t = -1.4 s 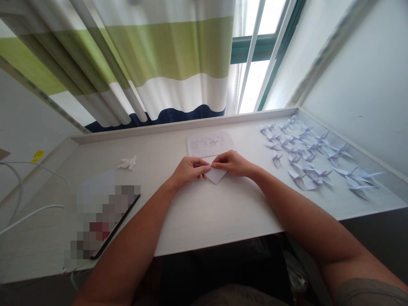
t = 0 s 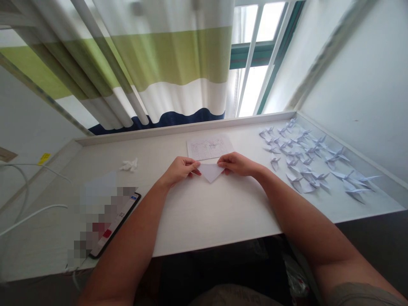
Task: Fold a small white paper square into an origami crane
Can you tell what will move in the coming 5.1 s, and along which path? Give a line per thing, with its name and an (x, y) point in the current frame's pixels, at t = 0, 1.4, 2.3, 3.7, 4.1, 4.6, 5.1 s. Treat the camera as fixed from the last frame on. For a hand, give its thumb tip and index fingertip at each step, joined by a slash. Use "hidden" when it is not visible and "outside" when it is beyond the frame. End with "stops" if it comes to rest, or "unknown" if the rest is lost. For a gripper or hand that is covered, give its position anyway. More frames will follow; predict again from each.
small white origami paper: (211, 172) (207, 163) (206, 165) (208, 162) (209, 162) (209, 166) (211, 169)
left hand: (205, 163)/(202, 168) (211, 159)/(207, 165) (206, 162)/(201, 159) (205, 161)/(204, 163) stops
right hand: (217, 167)/(220, 170) (206, 165)/(210, 157) (211, 162)/(217, 158) (215, 160)/(218, 158) (216, 161)/(220, 159) (217, 160)/(218, 159) (214, 162)/(218, 159)

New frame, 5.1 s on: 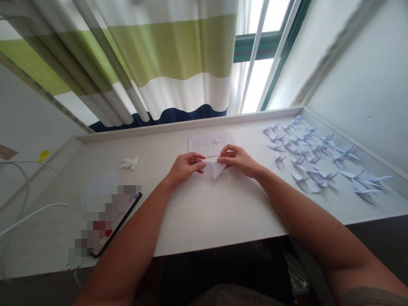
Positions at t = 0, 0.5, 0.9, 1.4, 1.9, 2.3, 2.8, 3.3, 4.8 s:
small white origami paper: (214, 167) (213, 166) (211, 163) (212, 163) (212, 163) (210, 162) (212, 158) (212, 158) (211, 161)
right hand: (217, 161)/(220, 158) (215, 163)/(213, 163) (213, 164)/(212, 163) (214, 164)/(214, 165) (213, 162)/(215, 165) (214, 162)/(214, 165) (217, 159)/(216, 159) (215, 162)/(212, 161) (228, 139)/(223, 146)

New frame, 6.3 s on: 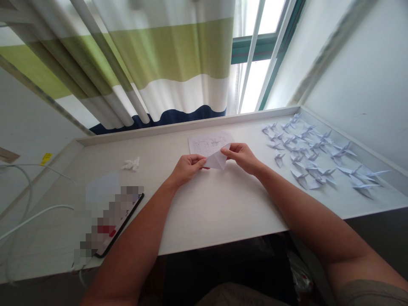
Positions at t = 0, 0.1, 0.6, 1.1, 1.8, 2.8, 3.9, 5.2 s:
left hand: (211, 160)/(210, 161) (213, 161)/(212, 163) (213, 158)/(211, 161) (212, 155)/(206, 150) (206, 151)/(205, 153) (207, 154)/(207, 155) (207, 156)/(206, 157) (211, 159)/(207, 152)
right hand: (220, 149)/(221, 156) (218, 154)/(218, 158) (219, 150)/(220, 161) (216, 151)/(220, 158) (218, 147)/(223, 154) (217, 153)/(225, 161) (216, 157)/(218, 159) (219, 158)/(216, 144)

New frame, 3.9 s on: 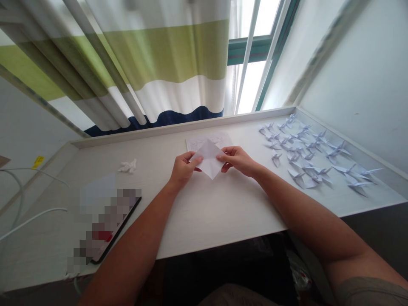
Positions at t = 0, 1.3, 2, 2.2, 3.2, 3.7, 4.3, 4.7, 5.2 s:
left hand: (205, 157)/(204, 158) (209, 160)/(205, 153) (209, 160)/(204, 153) (208, 158)/(203, 150) (210, 159)/(198, 142) (211, 160)/(207, 152) (212, 162)/(208, 155) (212, 159)/(207, 152) (210, 158)/(207, 155)
right hand: (214, 157)/(215, 160) (216, 159)/(214, 145) (215, 158)/(215, 150) (216, 159)/(217, 147) (216, 157)/(215, 141) (214, 157)/(212, 153) stops

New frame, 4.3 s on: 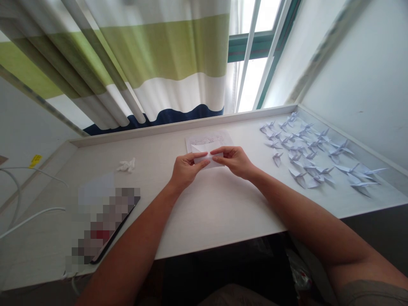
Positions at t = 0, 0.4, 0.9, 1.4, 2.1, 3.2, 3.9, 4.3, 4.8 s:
small white origami paper: (208, 156) (208, 156) (208, 155) (208, 157) (209, 158) (208, 164) (218, 165) (210, 158) (211, 155)
left hand: (211, 161)/(208, 154) (211, 159)/(207, 152) (210, 158)/(207, 154) (209, 158)/(207, 156) (209, 157)/(208, 157) (207, 154)/(205, 160) (211, 161)/(210, 160) (207, 153)/(206, 148) (205, 152)/(205, 148)
right hand: (211, 159)/(209, 155) (211, 159)/(210, 155) (210, 157)/(211, 155) (210, 157)/(211, 157) (210, 156)/(212, 158) (211, 158)/(211, 159) (213, 153)/(210, 167) (212, 160)/(217, 160) (214, 155)/(217, 158)

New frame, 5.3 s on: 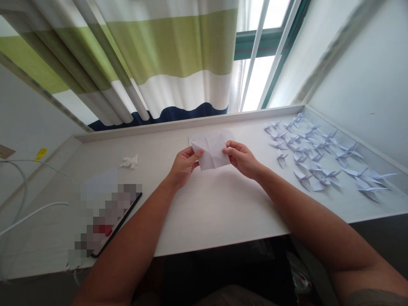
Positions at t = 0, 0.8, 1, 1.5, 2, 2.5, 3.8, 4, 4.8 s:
left hand: (206, 150)/(206, 148) (206, 150)/(198, 159) (205, 149)/(195, 162) (205, 150)/(198, 160) (211, 156)/(201, 140) (212, 157)/(208, 152) (210, 154)/(204, 145) (207, 151)/(203, 146) (210, 151)/(207, 151)
right hand: (222, 150)/(228, 151) (221, 154)/(230, 156) (220, 155)/(230, 157) (220, 156)/(230, 158) (222, 152)/(231, 155) (222, 152)/(231, 155) (219, 152)/(218, 145) (220, 149)/(220, 145) (217, 153)/(223, 151)

